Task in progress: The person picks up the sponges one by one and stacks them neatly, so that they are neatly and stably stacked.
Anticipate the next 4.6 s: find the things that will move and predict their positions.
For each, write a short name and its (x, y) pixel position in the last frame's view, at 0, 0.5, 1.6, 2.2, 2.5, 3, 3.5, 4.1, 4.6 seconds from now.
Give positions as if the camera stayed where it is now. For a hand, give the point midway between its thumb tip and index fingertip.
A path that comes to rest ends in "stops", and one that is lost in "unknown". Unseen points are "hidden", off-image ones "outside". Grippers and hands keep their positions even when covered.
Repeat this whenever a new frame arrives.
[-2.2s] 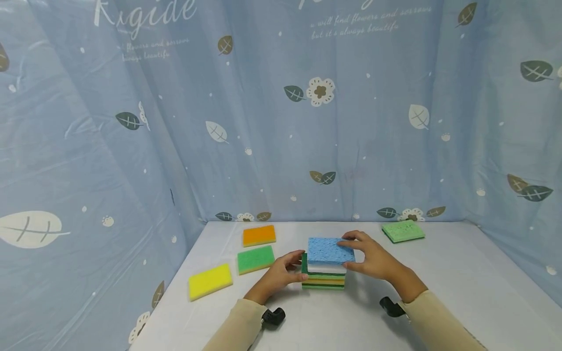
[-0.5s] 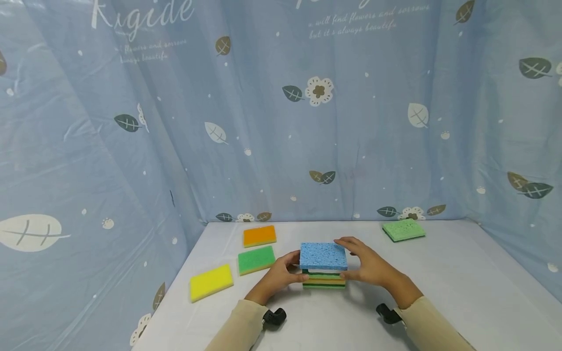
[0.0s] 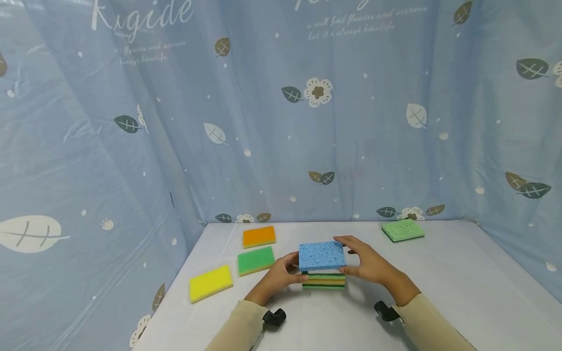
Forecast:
light green speckled sponge: (402, 230) (402, 230) (402, 230) (402, 230) (399, 231) (398, 231) (398, 228) (392, 232) (381, 231)
right hand: (334, 256) (335, 258) (362, 257) (399, 240) (404, 234) (399, 228) (401, 230) (394, 235) (380, 235)

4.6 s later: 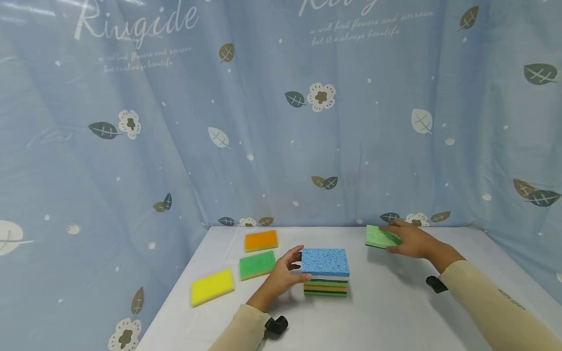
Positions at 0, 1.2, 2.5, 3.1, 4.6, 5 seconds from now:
light green speckled sponge: (384, 237) (360, 243) (334, 258) (330, 258) stops
right hand: (383, 241) (357, 247) (331, 262) (326, 263) (334, 261) (334, 260)

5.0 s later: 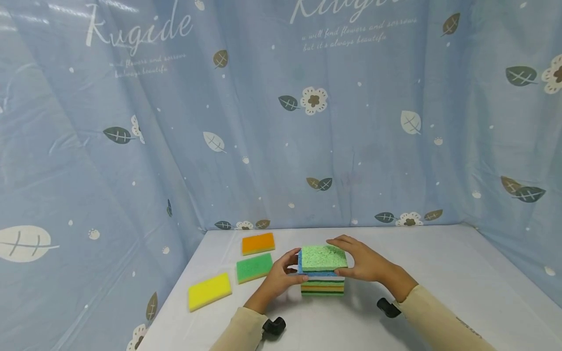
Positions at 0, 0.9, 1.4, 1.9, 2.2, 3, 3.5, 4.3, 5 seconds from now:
green-topped yellow sponge: (254, 268) (254, 268) (254, 268) (254, 268) (254, 268) (254, 268) (259, 264) (256, 266) (266, 251)
left hand: (303, 264) (303, 264) (302, 263) (303, 264) (303, 264) (286, 265) (260, 263) (247, 272) (257, 257)

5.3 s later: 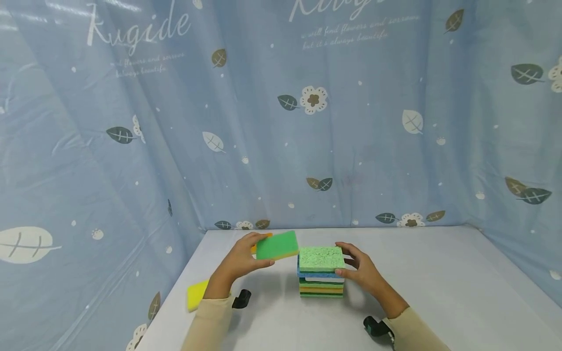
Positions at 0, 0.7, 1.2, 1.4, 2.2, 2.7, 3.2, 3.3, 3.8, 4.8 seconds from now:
green-topped yellow sponge: (277, 246) (302, 249) (315, 250) (317, 250) (321, 253) stops
left hand: (270, 251) (294, 253) (306, 252) (309, 252) (314, 255) (308, 255) (309, 255) (309, 255) (309, 256) (275, 270)

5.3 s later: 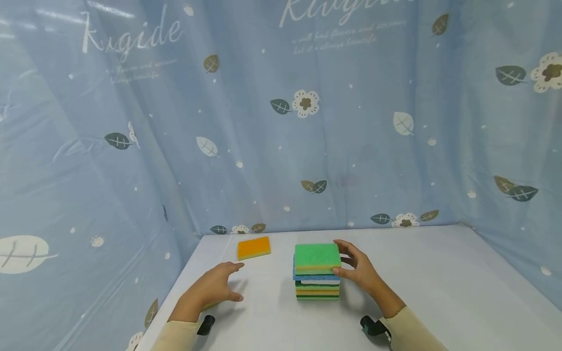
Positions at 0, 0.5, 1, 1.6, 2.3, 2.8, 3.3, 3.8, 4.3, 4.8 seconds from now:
bright yellow sponge: (203, 296) (203, 296) (208, 294) (216, 286) (242, 265) (258, 256) (268, 246) (281, 242) (295, 242) (305, 243)
left hand: (240, 284) (212, 296) (201, 302) (209, 292) (237, 272) (253, 261) (263, 249) (276, 246) (289, 245) (300, 245)

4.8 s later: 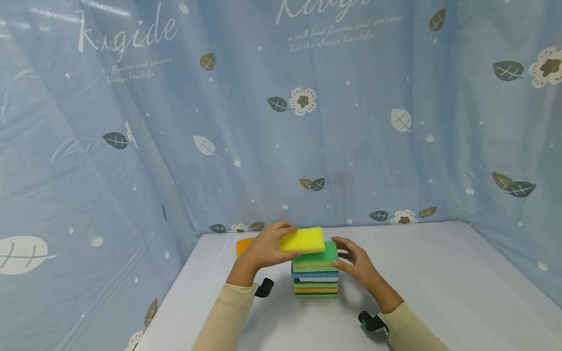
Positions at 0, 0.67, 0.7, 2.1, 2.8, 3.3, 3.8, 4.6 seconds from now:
bright yellow sponge: (302, 241) (312, 243) (313, 243) (316, 248) stops
left hand: (298, 243) (309, 245) (310, 245) (300, 250) (299, 250) (298, 250) (282, 256) (246, 246)

